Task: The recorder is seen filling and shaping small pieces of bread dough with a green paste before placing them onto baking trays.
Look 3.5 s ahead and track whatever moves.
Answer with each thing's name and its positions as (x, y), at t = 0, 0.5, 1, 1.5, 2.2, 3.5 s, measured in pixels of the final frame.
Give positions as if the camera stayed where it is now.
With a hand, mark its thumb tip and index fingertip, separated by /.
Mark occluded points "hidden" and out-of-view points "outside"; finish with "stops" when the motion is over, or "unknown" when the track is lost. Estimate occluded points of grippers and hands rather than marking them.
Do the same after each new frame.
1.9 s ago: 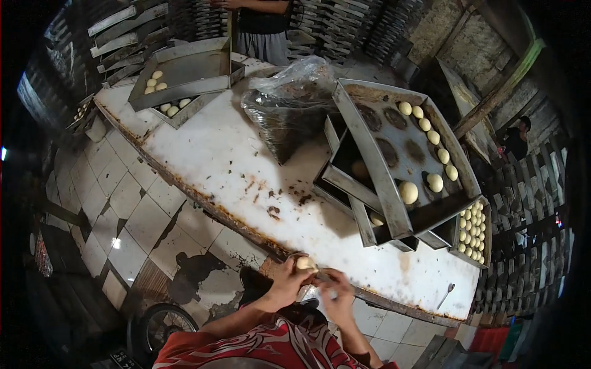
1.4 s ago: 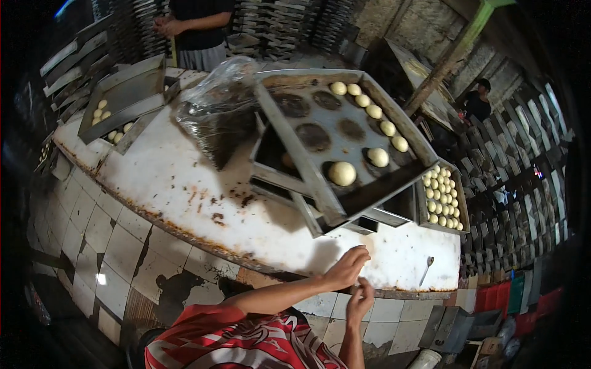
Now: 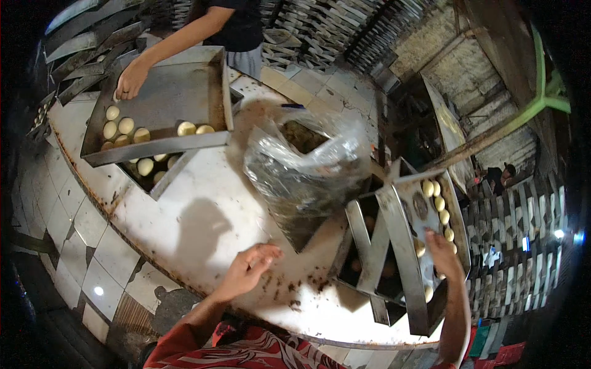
lump of green paste: hidden hidden hidden (308, 149) (367, 338) (403, 311)
left hand: (270, 258)/(277, 250) (243, 195)/(244, 189) (242, 206)/(247, 202) (238, 213)/(239, 202) (288, 307)/(291, 294) (437, 280)/(437, 276)
right hand: (427, 242)/(428, 231) (306, 144)/(314, 148) (297, 149)/(308, 153) (321, 132)/(308, 139) (376, 337)/(367, 330) (418, 317)/(417, 317)

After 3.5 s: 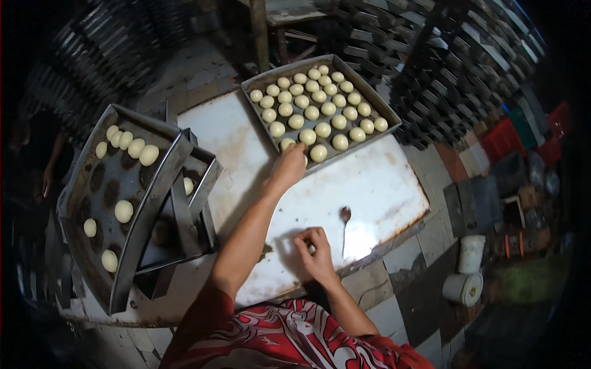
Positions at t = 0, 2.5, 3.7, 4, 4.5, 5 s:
pale dough ball: (288, 145) (218, 283) hidden hidden (111, 263) (112, 188)
left hand: (304, 155)/(303, 147) (217, 284)/(214, 272) (188, 346)/(177, 334) (186, 327)/(187, 318) (95, 236)/(93, 219) (113, 223)/(110, 208)
right hand: (295, 240)/(298, 238) (231, 307)/(226, 295) (215, 287)/(216, 284) (228, 270)/(229, 268) (117, 277)/(109, 252) (145, 133)/(154, 120)

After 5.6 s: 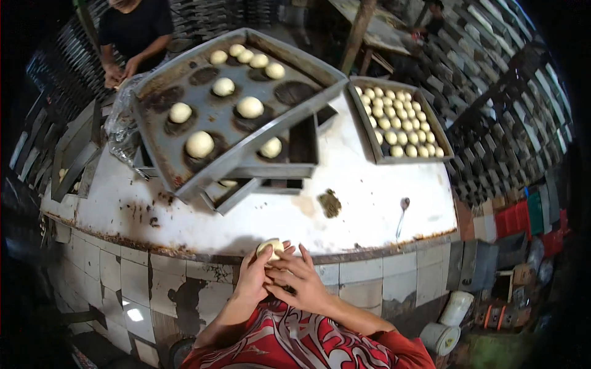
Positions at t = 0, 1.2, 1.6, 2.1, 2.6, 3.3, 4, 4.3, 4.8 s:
pale dough ball: (270, 249) (277, 234) (297, 266) (258, 231) (274, 175) (307, 71) (291, 87) stops
pale dough ball: (274, 70) (274, 70) (274, 70) (274, 70) (274, 70) (274, 70) (277, 176) (295, 289) (265, 362)
left hand: (266, 252)/(278, 244) (270, 239)/(281, 230) (299, 268)/(298, 253) (257, 244)/(244, 219) (209, 258)/(216, 247) (189, 244)/(195, 236) (236, 260)/(259, 236) (299, 294)/(299, 281) (267, 358)/(266, 352)
right hand: (282, 275)/(283, 266) (285, 246)/(285, 232) (302, 266)/(298, 254) (265, 224)/(265, 222) (265, 244)/(262, 235) (303, 69)/(312, 71) (274, 194)/(280, 180) (313, 269)/(307, 271) (327, 204)/(336, 189)

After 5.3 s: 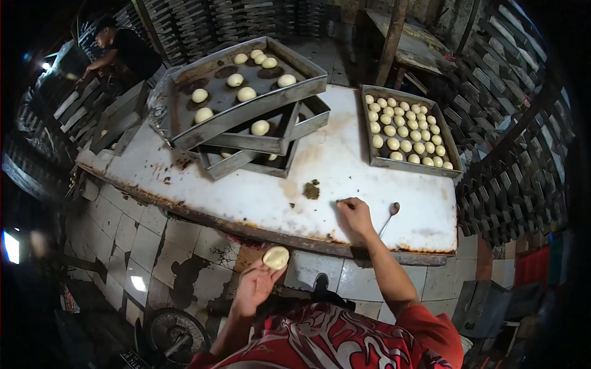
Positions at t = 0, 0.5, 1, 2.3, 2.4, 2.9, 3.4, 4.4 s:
pale dough ball: (275, 258) (273, 208) (249, 204) hidden hidden hidden (198, 75) (196, 80)
pale dough ball: (241, 58) (241, 58) (241, 58) (241, 58) (241, 58) (241, 58) (241, 58) (262, 205)
left hand: (265, 269)/(273, 255) (273, 207)/(279, 202) (250, 205)/(253, 193) (132, 271)/(144, 276) (134, 250)/(143, 254) (139, 168)/(146, 177) unknown
right hand: (339, 204)/(339, 204) (276, 229)/(279, 215) (252, 226)/(254, 219) (243, 198)/(248, 199) (247, 213)/(249, 210) (237, 231)/(242, 223) (196, 84)/(204, 80) (256, 221)/(262, 212)

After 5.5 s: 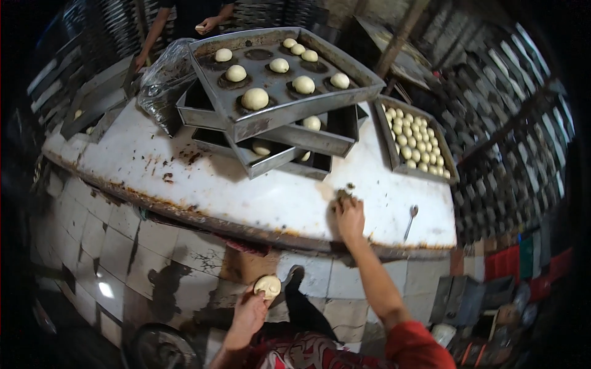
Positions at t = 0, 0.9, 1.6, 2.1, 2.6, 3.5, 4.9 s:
pale dough ball: (267, 287) (309, 228) hidden hidden (275, 53) (259, 49) (259, 49)
pale dough ball: (309, 55) (309, 55) (309, 55) (309, 55) (309, 55) (311, 62) (329, 243)
left hand: (263, 294)/(267, 278) (317, 232)/(308, 215) (243, 231)/(251, 214) (192, 208)/(203, 201) (183, 221)/(194, 218) (268, 248)/(292, 233) (326, 248)/(327, 236)
right hand: (339, 205)/(343, 201) (330, 221)/(328, 216) (256, 224)/(259, 213) (272, 219)/(277, 210) (266, 54)/(269, 56) (316, 86)/(327, 76) (354, 216)/(356, 208)

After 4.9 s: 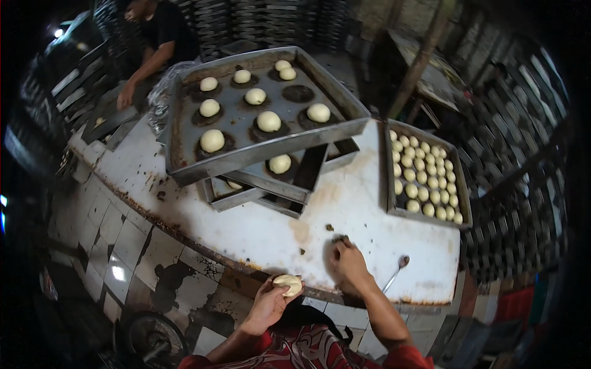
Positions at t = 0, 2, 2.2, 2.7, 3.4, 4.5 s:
pale dough ball: (287, 284) hidden (338, 179) (306, 88) stops
pale dough ball: (288, 74) (287, 70) (287, 80) (77, 197) (186, 295) (312, 305)
pale dough ball: (283, 65) hidden hidden (282, 64) (418, 217) (403, 204)
left hand: (286, 288)/(291, 276) (282, 73)/(286, 70) (292, 71)/(291, 70) (69, 216)/(57, 200) (184, 295)/(185, 284) (311, 308)/(320, 299)
right hand: (334, 258)/(338, 249) (259, 263)/(261, 255) (342, 197)/(324, 173) (275, 60)/(287, 61) (429, 212)/(435, 204) (336, 250)/(342, 237)

